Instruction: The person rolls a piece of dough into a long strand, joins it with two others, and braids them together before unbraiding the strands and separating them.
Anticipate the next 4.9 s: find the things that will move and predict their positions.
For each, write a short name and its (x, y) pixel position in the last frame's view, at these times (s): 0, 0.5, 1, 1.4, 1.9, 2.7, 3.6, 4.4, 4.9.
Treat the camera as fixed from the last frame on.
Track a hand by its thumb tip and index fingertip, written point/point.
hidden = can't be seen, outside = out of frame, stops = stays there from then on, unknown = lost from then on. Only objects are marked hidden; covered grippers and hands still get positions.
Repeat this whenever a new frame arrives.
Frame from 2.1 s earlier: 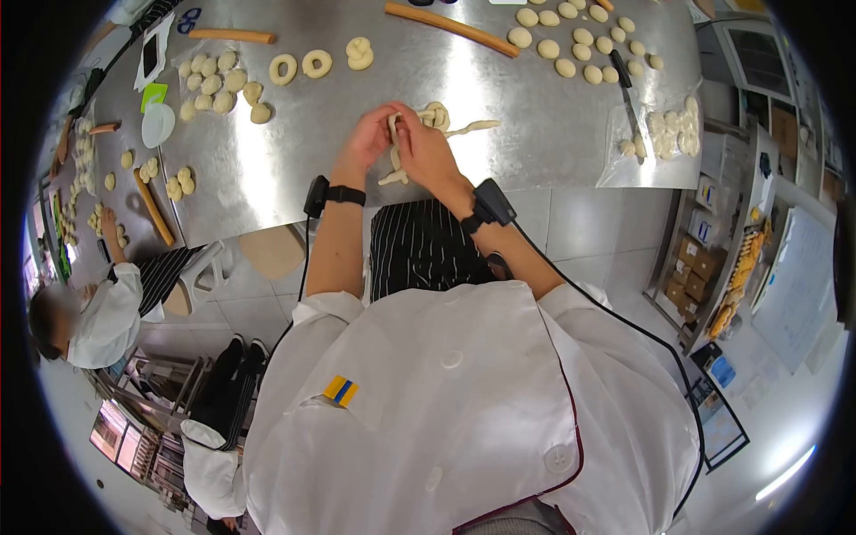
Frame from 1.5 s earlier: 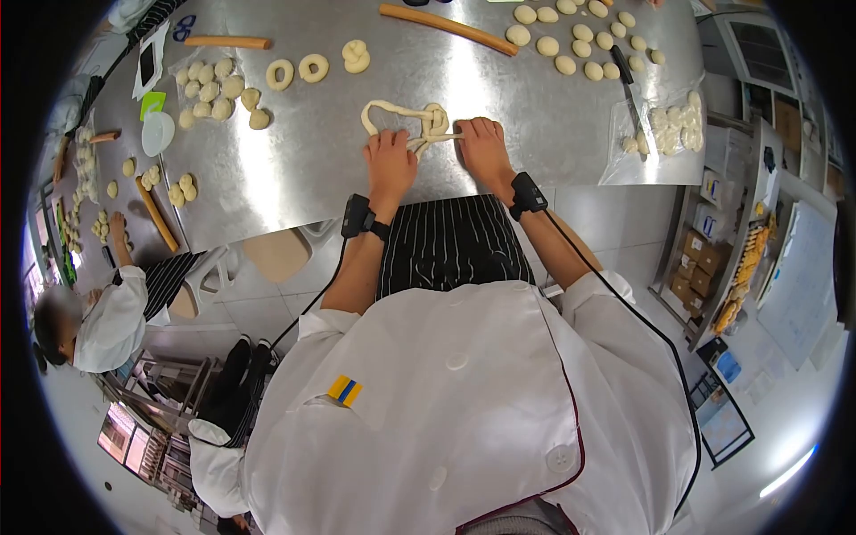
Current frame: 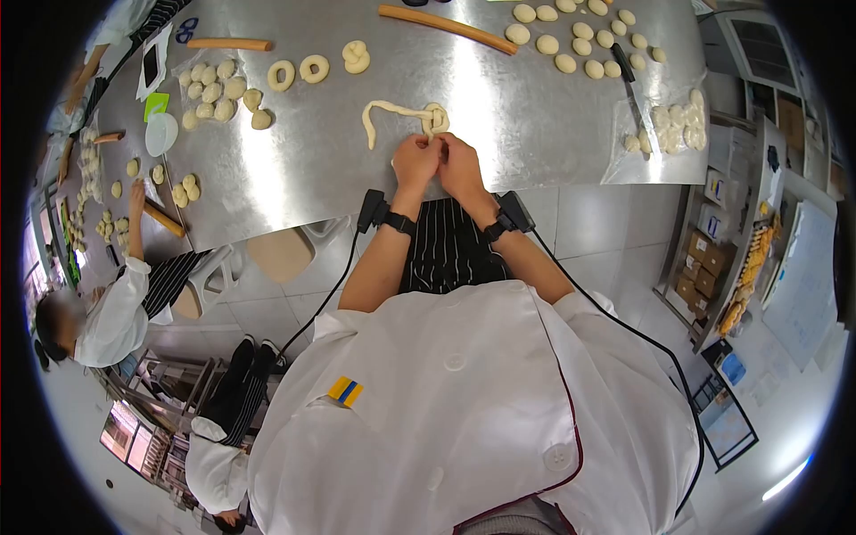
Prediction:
joined dough strands: (433, 122) (429, 128) (432, 127) (434, 122) (438, 123) (436, 121) (454, 131) (460, 134) (457, 141)
single dough strand: (381, 104) (381, 104) (381, 104) (381, 104) (381, 104) (391, 112) (385, 129) (383, 103) (363, 124)
left hand: (435, 139)/(428, 139) (391, 133)/(391, 120) (413, 159)/(406, 147) (464, 145)/(462, 142) (454, 150)/(440, 144) (393, 115)/(384, 106) (426, 118)/(432, 101) (386, 101)/(384, 96) (449, 150)/(443, 133)
right hand: (433, 155)/(434, 141) (423, 161)/(434, 150) (455, 143)/(460, 134) (455, 152)/(461, 122) (515, 123)/(508, 112) (446, 140)/(446, 117) (475, 89)/(470, 80) (499, 95)/(496, 89) (477, 146)/(474, 118)

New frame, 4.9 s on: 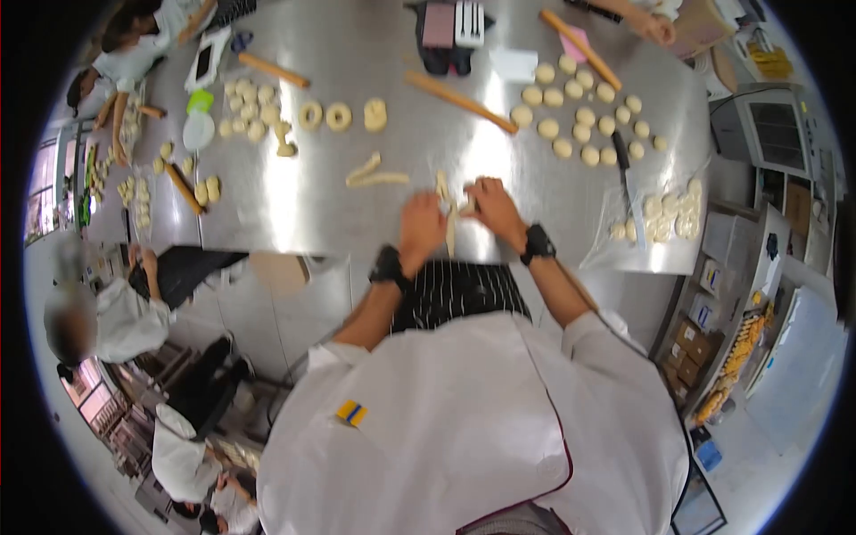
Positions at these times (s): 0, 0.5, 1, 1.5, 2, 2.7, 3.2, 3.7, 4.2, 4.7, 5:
left hand: (439, 216)/(437, 199) (404, 208)/(407, 198) (307, 236)/(305, 232) (308, 230)/(297, 231) (306, 236)/(289, 245) stops
right hand: (465, 217)/(467, 190) (514, 219)/(511, 216) (507, 217)/(523, 205) (502, 208)/(514, 190) (525, 200)/(539, 190) (496, 175)/(506, 160) (508, 200)/(520, 188) (495, 209)/(504, 193) (522, 209)/(518, 201) (493, 193)/(501, 175) (499, 202)/(508, 188)

